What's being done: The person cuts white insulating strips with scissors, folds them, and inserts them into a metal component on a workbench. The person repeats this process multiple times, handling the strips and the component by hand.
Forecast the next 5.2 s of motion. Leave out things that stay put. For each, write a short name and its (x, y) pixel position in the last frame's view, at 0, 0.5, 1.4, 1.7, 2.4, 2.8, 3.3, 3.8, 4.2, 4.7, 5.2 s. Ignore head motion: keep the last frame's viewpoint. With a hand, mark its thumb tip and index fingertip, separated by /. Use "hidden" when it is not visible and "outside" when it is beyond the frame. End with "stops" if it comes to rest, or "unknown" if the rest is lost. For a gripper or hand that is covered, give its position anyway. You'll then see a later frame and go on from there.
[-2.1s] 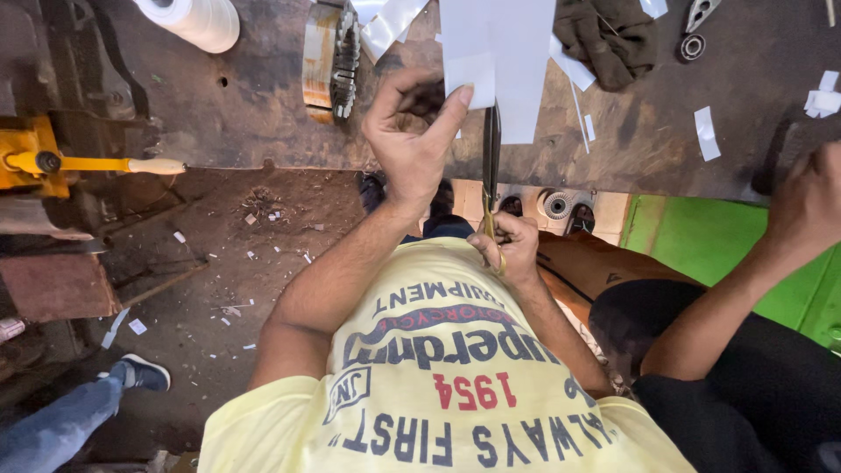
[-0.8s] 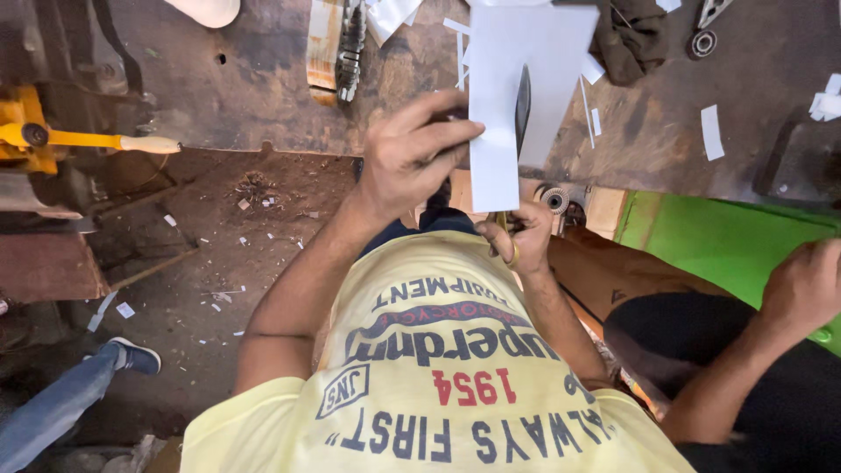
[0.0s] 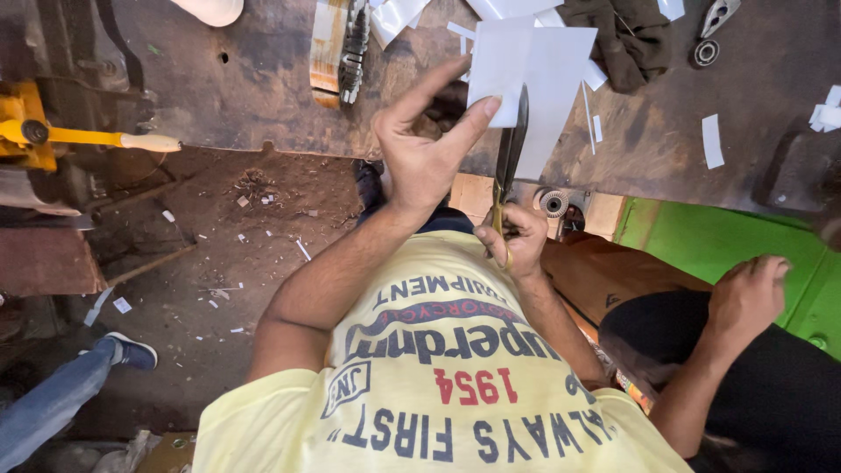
gold-handled scissors: (501, 197) (506, 178) (525, 117) (528, 143) stops
white insulating sheet: (555, 92) (552, 115) (552, 139) stops
white insulating strip: (497, 79) (500, 96) (465, 91) (494, 148) (480, 280) (477, 303) (467, 295) (466, 274) (476, 276) (472, 272) (468, 265)
left hand: (488, 106)/(471, 63) (491, 125)/(474, 85) (460, 109)/(465, 89) (485, 158)/(488, 152) (455, 259)/(460, 248) (459, 294)/(467, 285) (456, 293)/(462, 285) (461, 278)/(458, 265) (452, 261)/(453, 252) (444, 260)/(448, 251) (445, 255)/(448, 243)
right hand: (477, 225)/(485, 231) (481, 222)/(492, 210) (528, 150)/(538, 121) (508, 145)/(509, 117) (483, 248)/(474, 244) (479, 294)/(477, 284) (478, 292)/(479, 282) (473, 270)/(472, 262) (471, 264)/(463, 254) (461, 261)/(453, 249) (465, 250)/(457, 240)

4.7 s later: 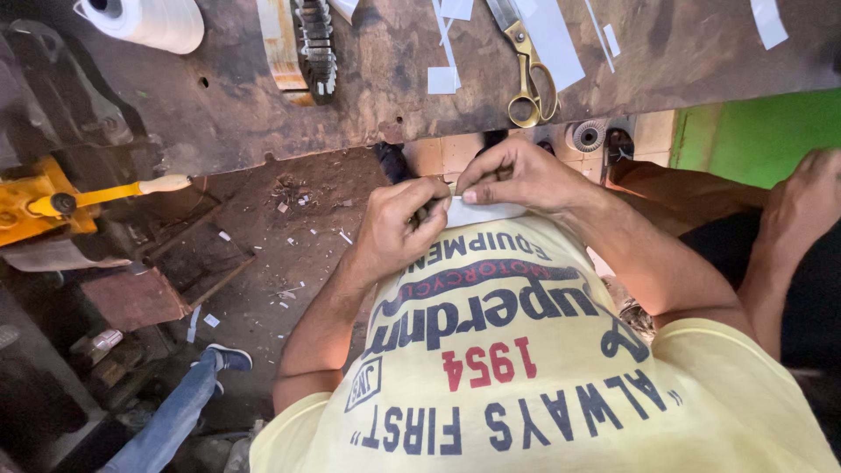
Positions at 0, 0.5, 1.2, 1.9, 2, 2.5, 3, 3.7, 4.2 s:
white insulating strip: (481, 212) (475, 205) (478, 209) (472, 212) (467, 211) (470, 211) (468, 202) stops
right hand: (468, 203)/(458, 193) (471, 190)/(461, 183) (485, 200)/(473, 193) (483, 203)/(478, 196) (478, 203)/(476, 197) (482, 201)/(478, 195) (483, 193)/(477, 187) stops

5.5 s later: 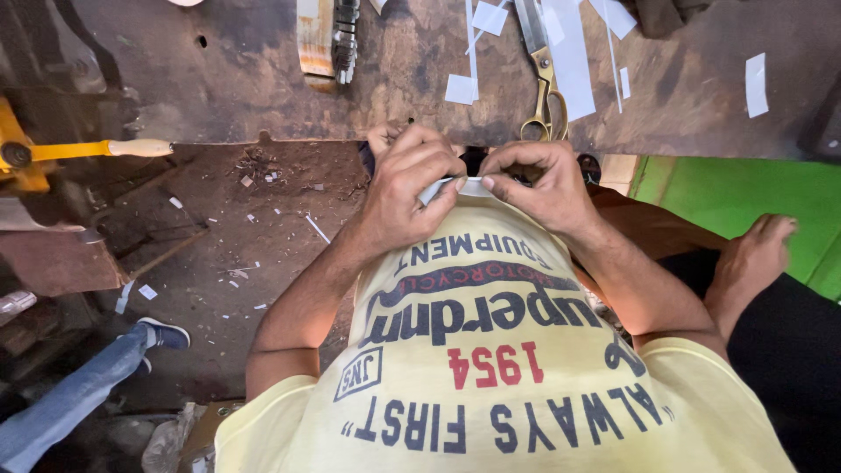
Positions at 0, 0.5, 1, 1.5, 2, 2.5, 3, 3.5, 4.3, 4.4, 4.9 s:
white insulating strip: (465, 188) (466, 182) (475, 193) (473, 191) (470, 192) (469, 192) (467, 192) (452, 215) (487, 144) (486, 144) (498, 132)
left hand: (461, 183)/(461, 175) (461, 180)/(466, 166) (463, 195)/(465, 181) (462, 192)/(464, 181) (461, 191)/(463, 179) (464, 191)/(467, 179) (465, 191)/(470, 179) (451, 208)/(457, 202) (476, 157)/(479, 136) (473, 157)/(476, 139) (399, 148)/(399, 132)
right hand: (490, 182)/(488, 175) (486, 178)/(484, 171) (489, 188)/(484, 181) (488, 190)/(482, 181) (489, 185)/(485, 178) (488, 188)/(484, 179) (487, 191)/(483, 181) (502, 185)/(482, 151) (494, 145)/(495, 140) (491, 144)/(494, 137) (562, 124)/(562, 115)

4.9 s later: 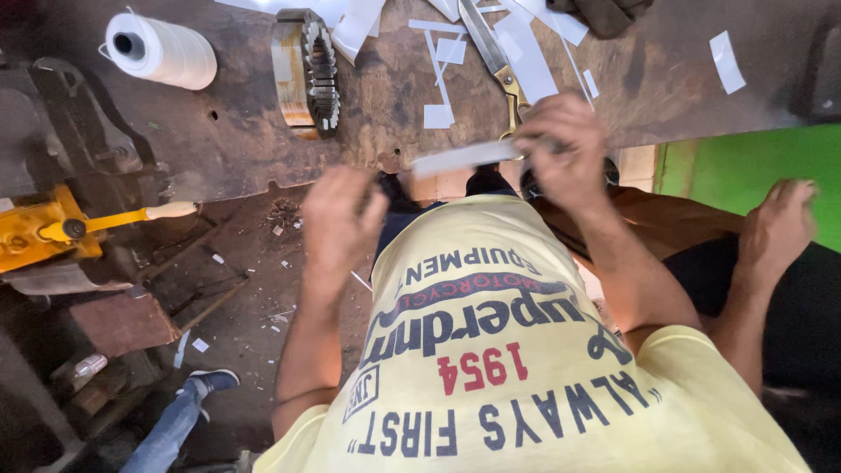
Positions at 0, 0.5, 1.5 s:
white insulating strip: (463, 158) (449, 173) (418, 144)
left hand: (374, 189)/(371, 175) (415, 185)/(412, 183) (371, 170)/(378, 169)
right hand: (520, 140)/(517, 132) (482, 161)/(479, 135) (480, 149)/(489, 104)

